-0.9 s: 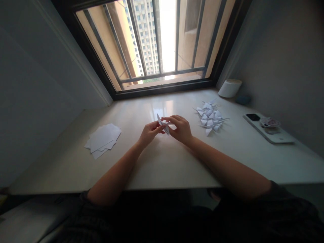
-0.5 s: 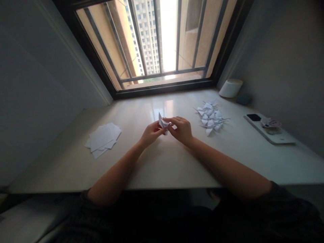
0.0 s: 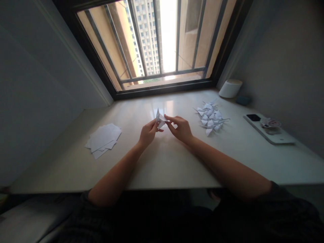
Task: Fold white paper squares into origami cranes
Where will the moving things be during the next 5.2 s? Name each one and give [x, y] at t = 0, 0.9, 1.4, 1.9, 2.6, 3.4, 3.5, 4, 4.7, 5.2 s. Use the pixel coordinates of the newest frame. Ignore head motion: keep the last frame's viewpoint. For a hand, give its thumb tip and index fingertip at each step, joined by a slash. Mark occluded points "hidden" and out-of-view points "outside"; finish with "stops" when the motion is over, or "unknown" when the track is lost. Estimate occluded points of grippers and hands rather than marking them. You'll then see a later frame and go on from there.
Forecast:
left hand: [161, 122]/[164, 121] [160, 123]/[160, 115] [161, 123]/[162, 116] [162, 124]/[161, 119] [158, 123]/[156, 113] [156, 123]/[159, 116] [157, 123]/[160, 117] [157, 122]/[159, 116] [156, 124]/[157, 118] [160, 125]/[160, 119]

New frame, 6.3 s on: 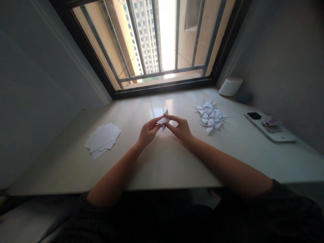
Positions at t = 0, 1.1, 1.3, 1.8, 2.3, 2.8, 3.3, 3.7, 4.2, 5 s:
left hand: [163, 125]/[164, 117] [165, 129]/[162, 120] [164, 127]/[162, 121] [164, 125]/[163, 120] [165, 129]/[163, 122] [165, 128]/[160, 116] [164, 124]/[166, 123] [164, 125]/[165, 123] [163, 124]/[164, 123] [164, 125]/[163, 123]
right hand: [165, 123]/[164, 115] [165, 124]/[163, 116] [165, 124]/[163, 116] [164, 123]/[163, 116] [164, 124]/[163, 117] [164, 123]/[163, 117] [165, 123]/[163, 115] [163, 125]/[160, 119] [163, 124]/[161, 120] [165, 125]/[166, 122]

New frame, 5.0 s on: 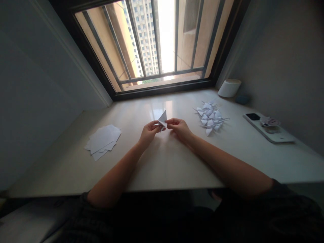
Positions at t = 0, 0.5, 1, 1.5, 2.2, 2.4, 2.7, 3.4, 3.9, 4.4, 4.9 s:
partly folded white paper crane: [163, 120] [163, 120] [163, 122] [163, 121] [163, 121] [162, 123] [161, 124] [163, 124] [163, 126] stops
right hand: [165, 126]/[166, 123] [164, 125]/[165, 119] [165, 127]/[159, 122] [164, 125]/[162, 122] [165, 124]/[165, 122] [164, 125]/[165, 123] [164, 126]/[164, 123] [166, 122]/[165, 120] [165, 123]/[164, 121] stops

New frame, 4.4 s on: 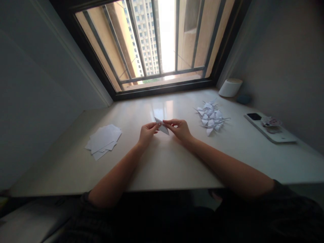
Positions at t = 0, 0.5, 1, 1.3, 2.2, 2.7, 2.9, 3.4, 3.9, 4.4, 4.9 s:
left hand: [162, 123]/[162, 125] [163, 125]/[163, 126] [161, 123]/[162, 124] [162, 124]/[163, 125] [161, 123]/[162, 122] [159, 121]/[161, 123] [157, 119]/[160, 122] [148, 115]/[156, 119] [160, 122]/[160, 126] [159, 121]/[161, 124] [160, 121]/[161, 127]
right hand: [164, 124]/[163, 122] [164, 124]/[164, 122] [162, 126]/[164, 129] [162, 128]/[166, 133] [161, 130]/[164, 133] [161, 130]/[165, 133] [160, 130]/[165, 133] [161, 131]/[166, 133] [160, 129]/[164, 133] [160, 130]/[161, 132] [163, 124]/[164, 128]

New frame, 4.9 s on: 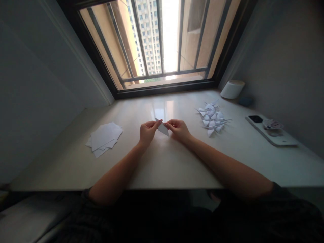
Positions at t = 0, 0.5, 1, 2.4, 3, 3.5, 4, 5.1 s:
partly folded white paper crane: [163, 128] [163, 123] [162, 125] [163, 121] [162, 123] [163, 122] [163, 119] [167, 120]
left hand: [162, 121]/[162, 126] [165, 123]/[165, 126] [164, 124]/[163, 129] [160, 121]/[161, 121] [160, 120]/[161, 122] [159, 121]/[161, 121] [163, 124]/[160, 112] [165, 123]/[165, 121]
right hand: [164, 124]/[165, 128] [167, 121]/[166, 123] [167, 122]/[169, 121] [164, 125]/[163, 120] [163, 128]/[163, 120] [165, 126]/[164, 119] [167, 123]/[167, 116] [169, 120]/[169, 122]

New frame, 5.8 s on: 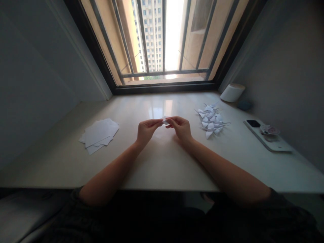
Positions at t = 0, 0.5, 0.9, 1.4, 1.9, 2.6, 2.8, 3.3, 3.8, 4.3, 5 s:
left hand: [163, 123]/[162, 120] [162, 122]/[161, 119] [162, 122]/[161, 120] [162, 123]/[160, 120] [162, 122]/[160, 118] [160, 121]/[158, 117] [156, 118]/[154, 115] [163, 123]/[161, 115] stops
right hand: [167, 119]/[166, 120] [167, 119]/[167, 120] [167, 119]/[168, 120] [166, 121]/[167, 117] [168, 119]/[168, 118] [168, 118]/[169, 117] [171, 116]/[172, 115] [166, 121]/[166, 120] stops

